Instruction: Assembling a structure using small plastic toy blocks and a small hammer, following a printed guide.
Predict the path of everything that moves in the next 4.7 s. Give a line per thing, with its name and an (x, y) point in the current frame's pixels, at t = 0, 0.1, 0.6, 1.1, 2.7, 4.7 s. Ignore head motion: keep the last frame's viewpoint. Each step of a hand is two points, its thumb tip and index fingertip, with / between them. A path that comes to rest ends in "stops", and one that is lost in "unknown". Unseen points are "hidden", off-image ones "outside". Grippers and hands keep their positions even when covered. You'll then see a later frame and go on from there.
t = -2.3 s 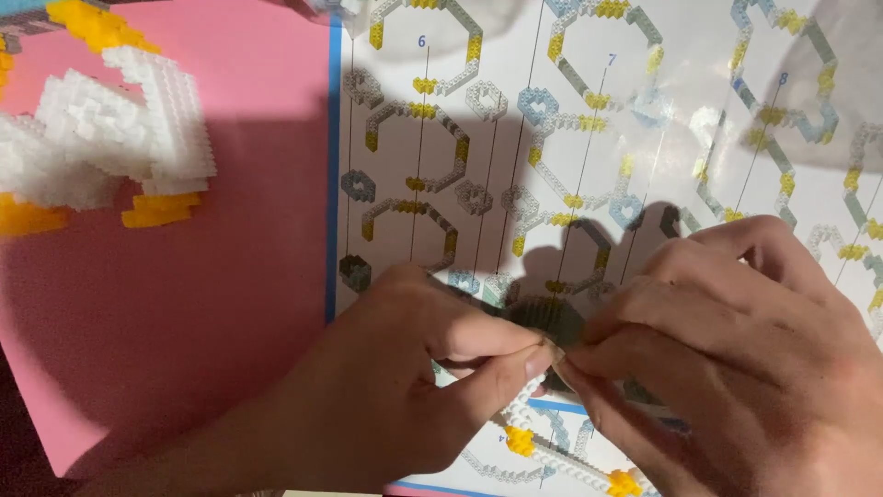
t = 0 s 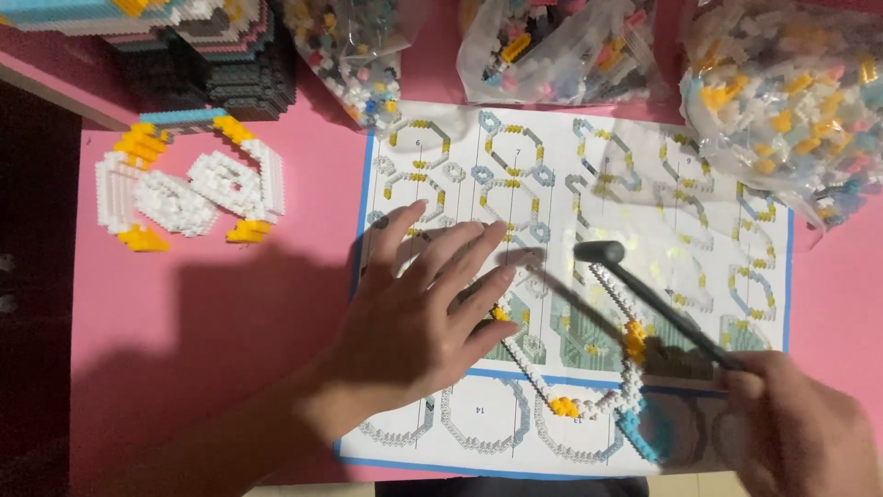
small black hammer: (662, 306) (653, 312) (651, 316) (656, 316) (599, 337) (691, 261)
white, yellow and blue open block ring: (535, 376) (532, 377) (521, 371) (522, 374) (525, 372) (509, 327)
left hand: (521, 314)/(505, 265) (517, 310)/(509, 268) (509, 294)/(507, 272) (508, 294)/(504, 279) (537, 312)/(473, 296) (521, 331)/(504, 223)
right hand: (756, 412)/(729, 383) (716, 379)/(709, 382) (722, 377)/(708, 380) (716, 387)/(702, 389) (685, 405)/(677, 403) (757, 325)/(745, 325)

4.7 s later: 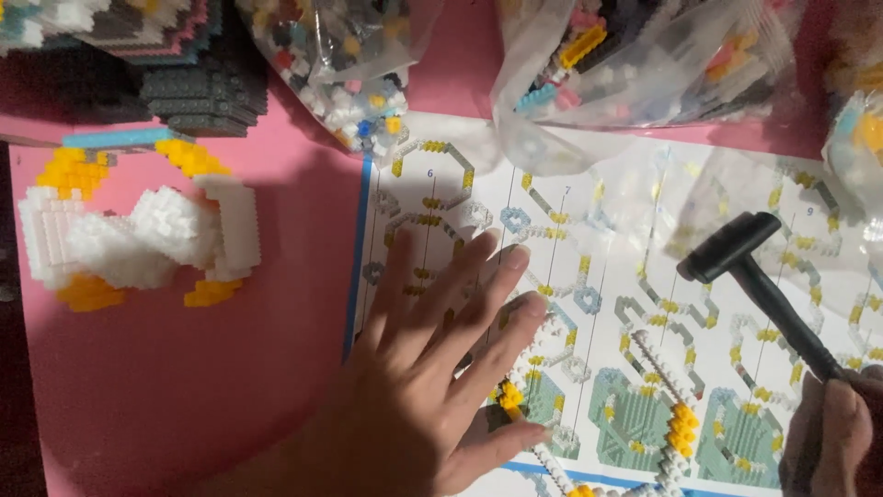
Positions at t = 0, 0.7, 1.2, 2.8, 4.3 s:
white, yellow and blue open block ring: (538, 445) (468, 426) (431, 452) (442, 468) (487, 449)
tiny white block: hidden hidden outside (755, 493) (589, 362)
left hand: (552, 428)/(542, 303) (478, 391)/(508, 387) (483, 372)/(516, 325) (433, 307)/(421, 368) (479, 370)/(524, 322)
right hand: (846, 391)/(826, 381) outside outside outside/(676, 445) (584, 378)/(606, 350)

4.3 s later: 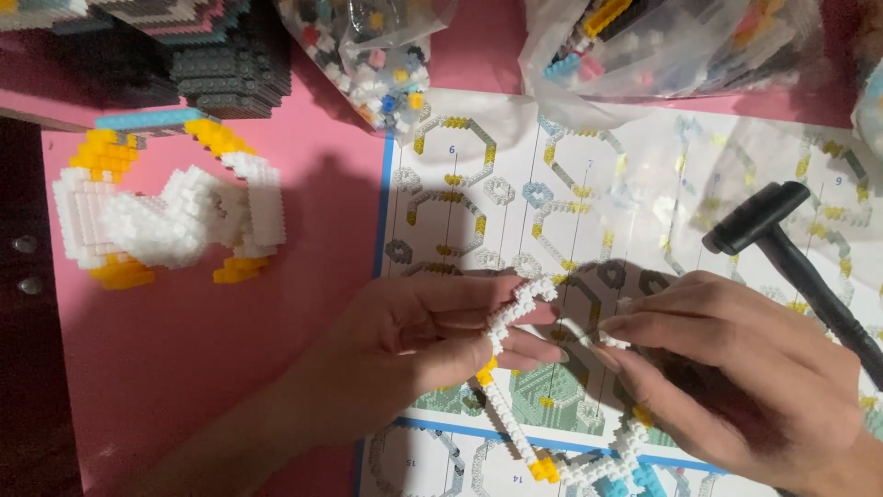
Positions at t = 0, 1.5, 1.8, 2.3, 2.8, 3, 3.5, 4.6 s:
white, yellow and blue open block ring: (510, 422) (507, 443) (508, 447) (506, 454) (500, 448) (487, 455) (464, 467) (445, 483)
tiny white block: (611, 337) (615, 333) (614, 326) (599, 337) (598, 363) (594, 380) (570, 389) (559, 402)
left hand: (501, 345)/(544, 300) (520, 342)/(538, 341) (515, 347)/(532, 339) (513, 357)/(533, 348) (521, 352)/(538, 357) (525, 354)/(541, 360) (533, 365)/(545, 394) (533, 385)/(541, 421)
right hand: (606, 353)/(628, 324) (612, 356)/(629, 315) (599, 349)/(621, 311) (594, 358)/(590, 318) (589, 400)/(595, 363) (589, 406)/(583, 379) (573, 415)/(564, 388) (562, 429)/(548, 404)

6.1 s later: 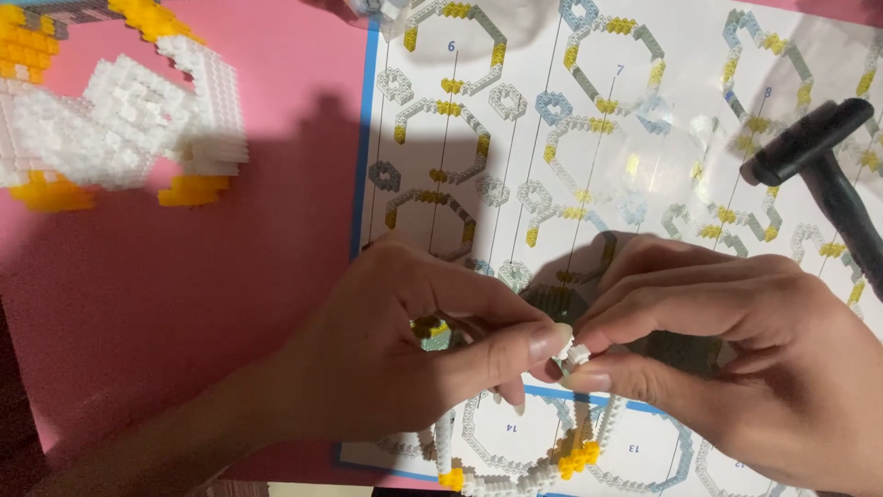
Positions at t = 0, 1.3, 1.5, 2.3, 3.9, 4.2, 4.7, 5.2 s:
white, yellow and blue open block ring: (444, 442) (460, 439) (462, 436) (493, 415) (492, 368) (503, 370) (526, 343) (549, 345)
tiny white block: (578, 355) (576, 350) (579, 343) (592, 299) hidden hidden hidden hidden
tiny white block: hidden hidden hidden hidden hidden hidden (738, 233) (738, 171)
left hand: (556, 343)/(572, 356) (558, 348)/(563, 385) (541, 342)/(562, 341) (537, 318)/(539, 310) (593, 233)/(618, 239) (584, 237)/(606, 253) (567, 200)/(598, 216) (519, 153)/(581, 190)
right hand: (571, 385)/(563, 356) (569, 382)/(557, 361) (576, 378)/(573, 355) (608, 337)/(606, 340) outside/(873, 334) (724, 233)/(763, 224) (729, 260)/(730, 225) (732, 190)/(733, 163)

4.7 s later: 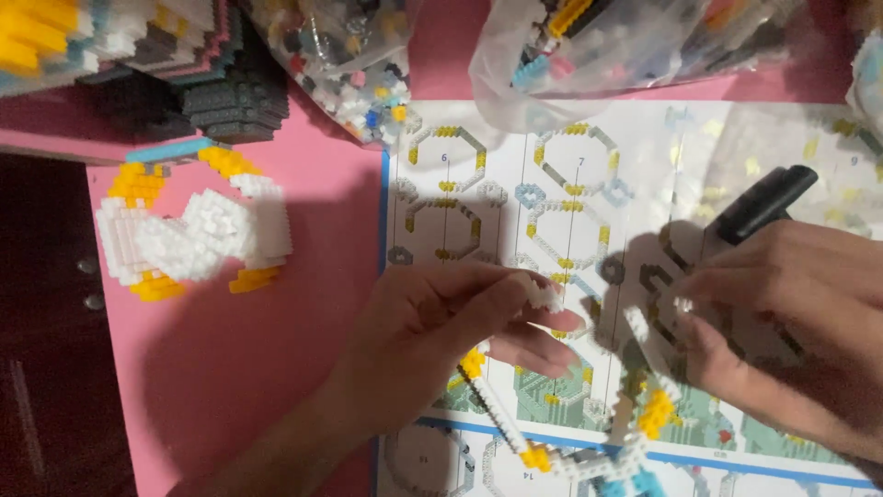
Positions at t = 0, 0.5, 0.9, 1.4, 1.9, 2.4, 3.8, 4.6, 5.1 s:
white, yellow and blue open block ring: (499, 411) (522, 412) (524, 419) (523, 420) (517, 419) (518, 417) (515, 421) (518, 429) (526, 444)
tiny white block: (683, 305) (681, 248) (669, 243) (665, 244) (672, 258) (664, 261) (642, 283) (642, 294) (592, 338)
left hand: (521, 291)/(557, 297) (480, 258)/(545, 274) (483, 267)/(541, 279) (512, 304)/(545, 293) (513, 303)/(546, 286) (518, 306)/(546, 297) (534, 315)/(561, 322) (549, 332)/(567, 341) (558, 346)/(579, 352)
right hand: (677, 329)/(676, 297) (678, 265)/(677, 240) (672, 262)/(662, 230) (674, 251)/(655, 233) (658, 275)/(657, 245) (653, 274)/(650, 243) (642, 294)/(618, 261) (651, 312)/(626, 276) (608, 365)/(580, 322)

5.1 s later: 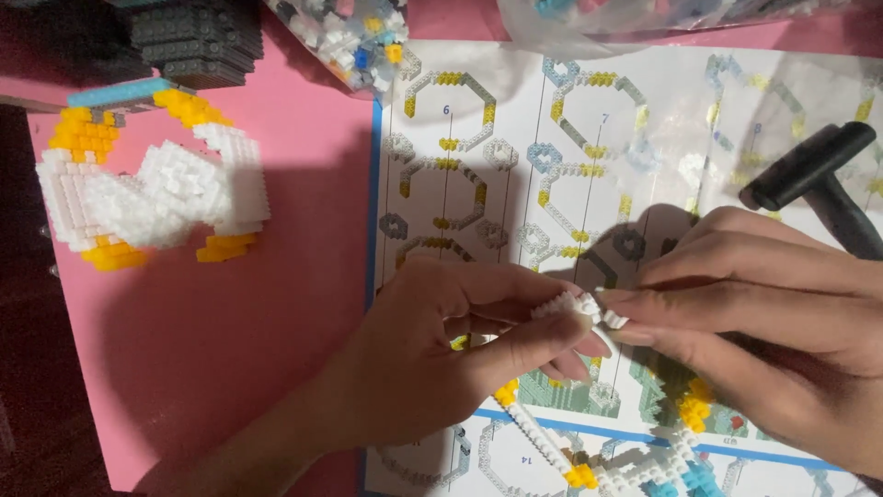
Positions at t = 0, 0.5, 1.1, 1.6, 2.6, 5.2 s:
white, yellow and blue open block ring: (541, 436) (541, 433) (540, 432) (524, 445) (523, 443) (516, 449)
left hand: (583, 327)/(602, 334) (582, 316)/(604, 332) (580, 308)/(606, 340) (577, 322)/(601, 348) (570, 323)/(596, 337) (565, 328)/(586, 345)
right hand: (632, 348)/(602, 300) (628, 342)/(609, 296) (634, 325)/(618, 306) (626, 346)/(618, 333) (620, 331)/(618, 340) unknown

